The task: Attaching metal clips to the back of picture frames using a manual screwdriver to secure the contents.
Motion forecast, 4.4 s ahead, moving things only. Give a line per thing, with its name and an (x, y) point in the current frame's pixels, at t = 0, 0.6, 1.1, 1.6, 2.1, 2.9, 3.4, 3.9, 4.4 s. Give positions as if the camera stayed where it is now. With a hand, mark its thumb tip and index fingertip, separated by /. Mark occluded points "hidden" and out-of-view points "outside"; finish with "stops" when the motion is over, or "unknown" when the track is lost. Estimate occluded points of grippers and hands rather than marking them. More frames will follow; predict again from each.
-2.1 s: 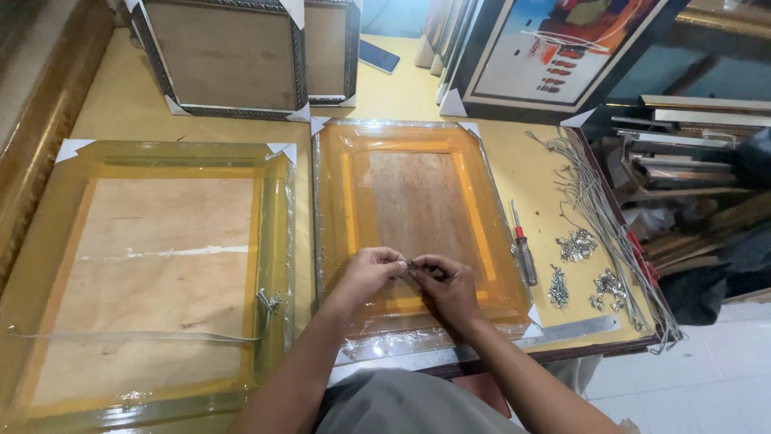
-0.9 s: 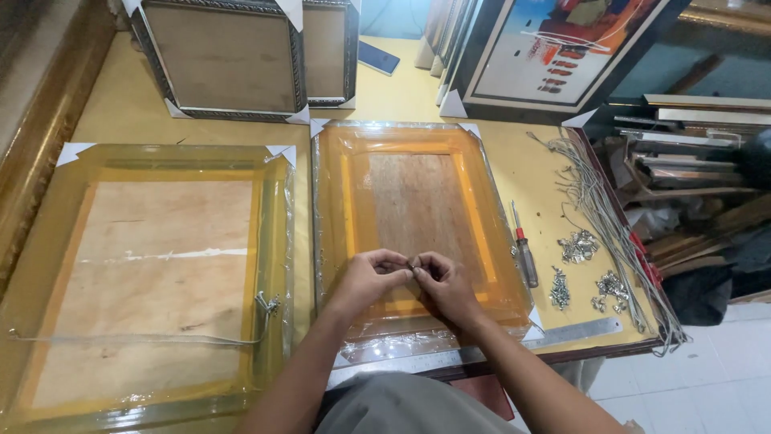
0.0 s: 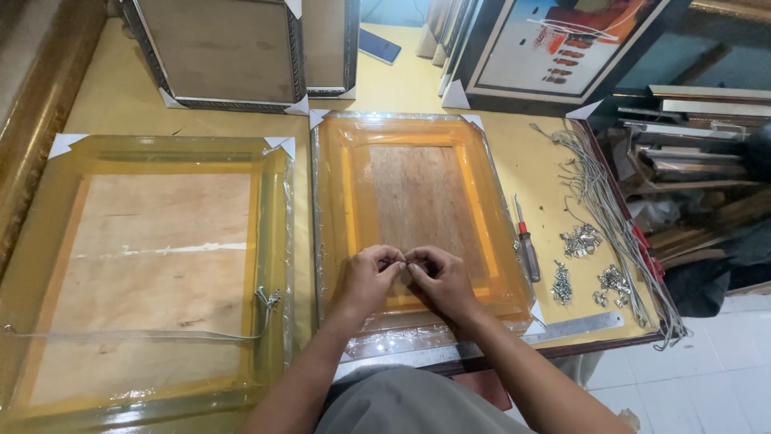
small metal hanger clip: (404, 262) (407, 253) (405, 252) (408, 252) (406, 247) (402, 248) (496, 279) (562, 277) (562, 274)
left hand: (402, 270)/(404, 265) (399, 272)/(407, 257) (402, 261)/(404, 254) (405, 254)/(408, 252) (403, 251)/(405, 245) (404, 254)/(405, 247) (491, 281)/(501, 273) (558, 278)/(566, 278) (558, 277)/(565, 274)
right hand: (411, 262)/(406, 254) (415, 253)/(413, 252) (413, 253)/(407, 256) (418, 252)/(411, 254) (409, 252)/(409, 255) (451, 232)/(444, 235) (581, 262)/(567, 262) (562, 272)/(559, 270) (559, 268)/(559, 272)

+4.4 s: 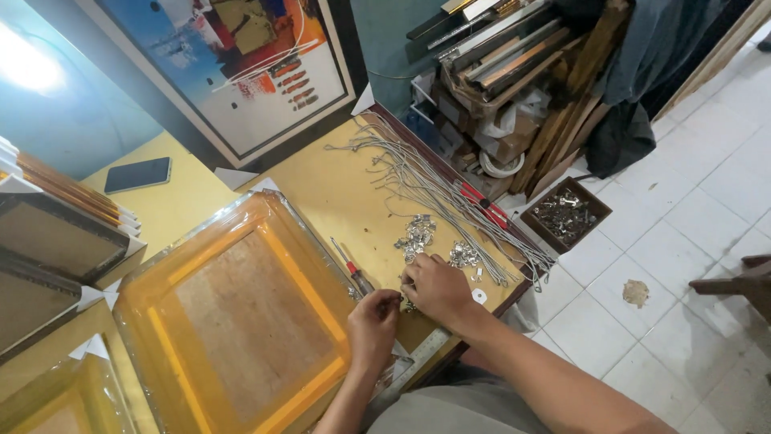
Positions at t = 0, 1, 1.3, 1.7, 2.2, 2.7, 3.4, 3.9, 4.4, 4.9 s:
small metal hanger clip: (399, 298) (401, 297) (402, 296) (404, 288) (406, 282) (409, 283) (405, 292) stops
small screw: hidden (404, 297) (405, 296) (406, 289) (408, 281) (411, 282) (407, 291) stops
left hand: (395, 305)/(402, 295) (398, 302)/(403, 295) (399, 300)/(403, 294) (404, 295)/(402, 289) (407, 290)/(404, 283) (408, 291)/(406, 286) (405, 296)/(389, 296) (407, 300)/(392, 298) (400, 295)/(387, 301) (406, 299)/(393, 302)
right hand: (402, 285)/(408, 285) (407, 298)/(402, 297) (408, 296)/(402, 295) (409, 291)/(405, 289) (413, 282)/(411, 286) (414, 279)/(414, 292) (411, 290)/(415, 301) (412, 288)/(418, 309) (405, 290)/(411, 295) (411, 286)/(412, 302)

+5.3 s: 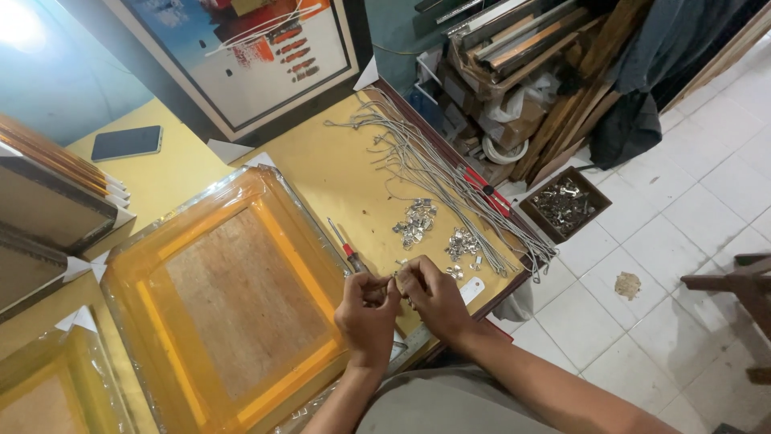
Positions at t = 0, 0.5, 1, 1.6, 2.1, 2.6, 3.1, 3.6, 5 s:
red-collared screwdriver: (351, 253) (351, 253) (351, 253) (351, 253) (351, 253) (351, 253) (351, 253) (350, 262) (244, 428)
small metal hanger clip: (393, 277) (392, 277) (400, 281) (397, 279) (400, 282) (396, 286) (371, 302) (269, 358) outside
small screw: (395, 276) (394, 276) (403, 279) (400, 278) (402, 280) (398, 284) (372, 301) (270, 357) outside
left hand: (392, 279)/(379, 288) (392, 281)/(379, 285) (402, 284)/(390, 285) (398, 284)/(383, 285) (397, 285)/(385, 286) (396, 289)/(387, 289) (376, 303)/(363, 305) (270, 364)/(268, 357) outside
right hand: (402, 274)/(405, 283) (399, 280)/(403, 279) (407, 263)/(410, 295) (405, 267)/(404, 302) (409, 263)/(410, 307) (404, 269)/(408, 310) (370, 288)/(381, 300) (361, 296)/(355, 270) outside

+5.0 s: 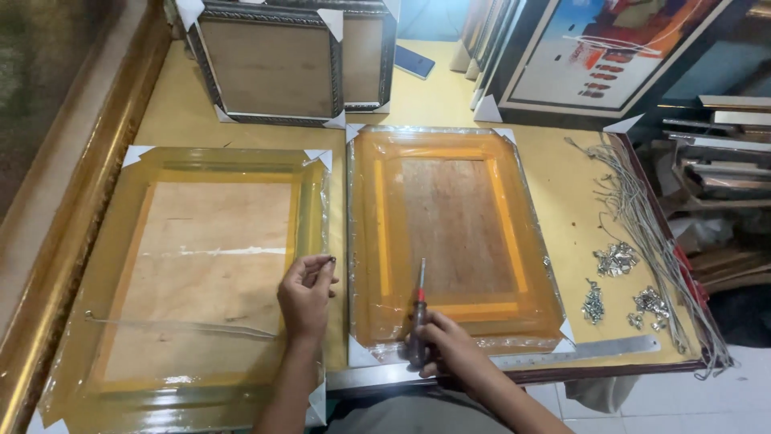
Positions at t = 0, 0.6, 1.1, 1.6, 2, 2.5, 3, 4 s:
red-collared screwdriver: (419, 316) (385, 302) (413, 262) (396, 262) (393, 261) (389, 258) (381, 252) (383, 245)
small metal hanger clip: (331, 259) (330, 264) (352, 247) (350, 255) stops
small screw: (333, 259) (331, 264) (353, 247) (352, 254) stops
left hand: (331, 265)/(330, 259) (327, 269)/(330, 261) (347, 252)/(349, 245) (346, 259)/(348, 251) stops
right hand: (419, 332)/(409, 327) (401, 317)/(384, 314) (423, 287)/(422, 257) (407, 277)/(404, 256) (405, 275)/(401, 255) (401, 271)/(394, 253) (400, 261)/(384, 255) (397, 256)/(380, 235)

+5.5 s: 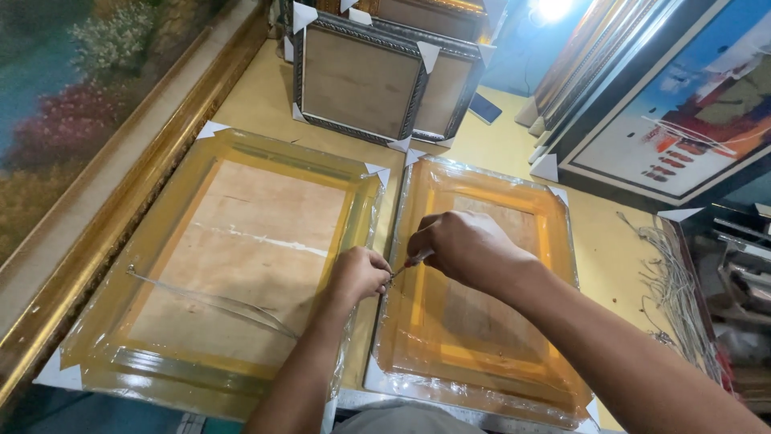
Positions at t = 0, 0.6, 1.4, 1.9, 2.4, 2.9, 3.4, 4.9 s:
right hand: (427, 262)/(412, 264) (426, 259)/(413, 262) (406, 257)/(420, 258) (442, 272)/(424, 264) (415, 267)/(436, 272) (422, 269)/(419, 275) (433, 277)/(415, 260) (428, 267)/(430, 250)

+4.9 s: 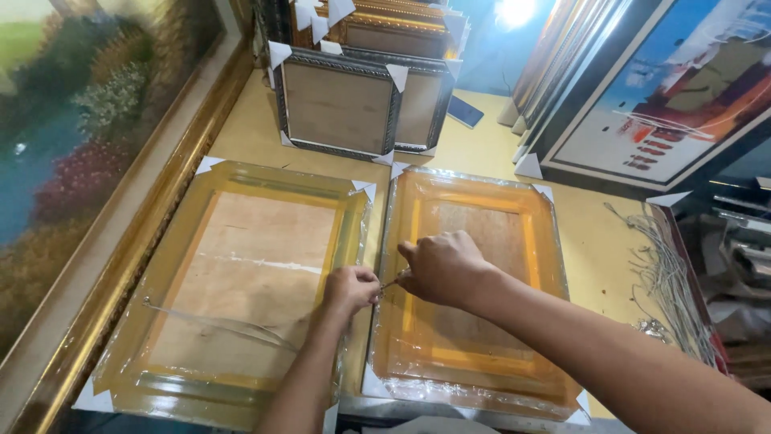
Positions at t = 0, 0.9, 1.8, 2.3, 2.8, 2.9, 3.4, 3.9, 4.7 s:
right hand: (406, 281)/(411, 263) (431, 274)/(414, 286) (412, 278)/(401, 286) (397, 280)/(401, 253) (395, 281)/(415, 278) (395, 281)/(422, 277) (410, 276)/(407, 286) (400, 279)/(403, 258) (405, 282)/(402, 255)

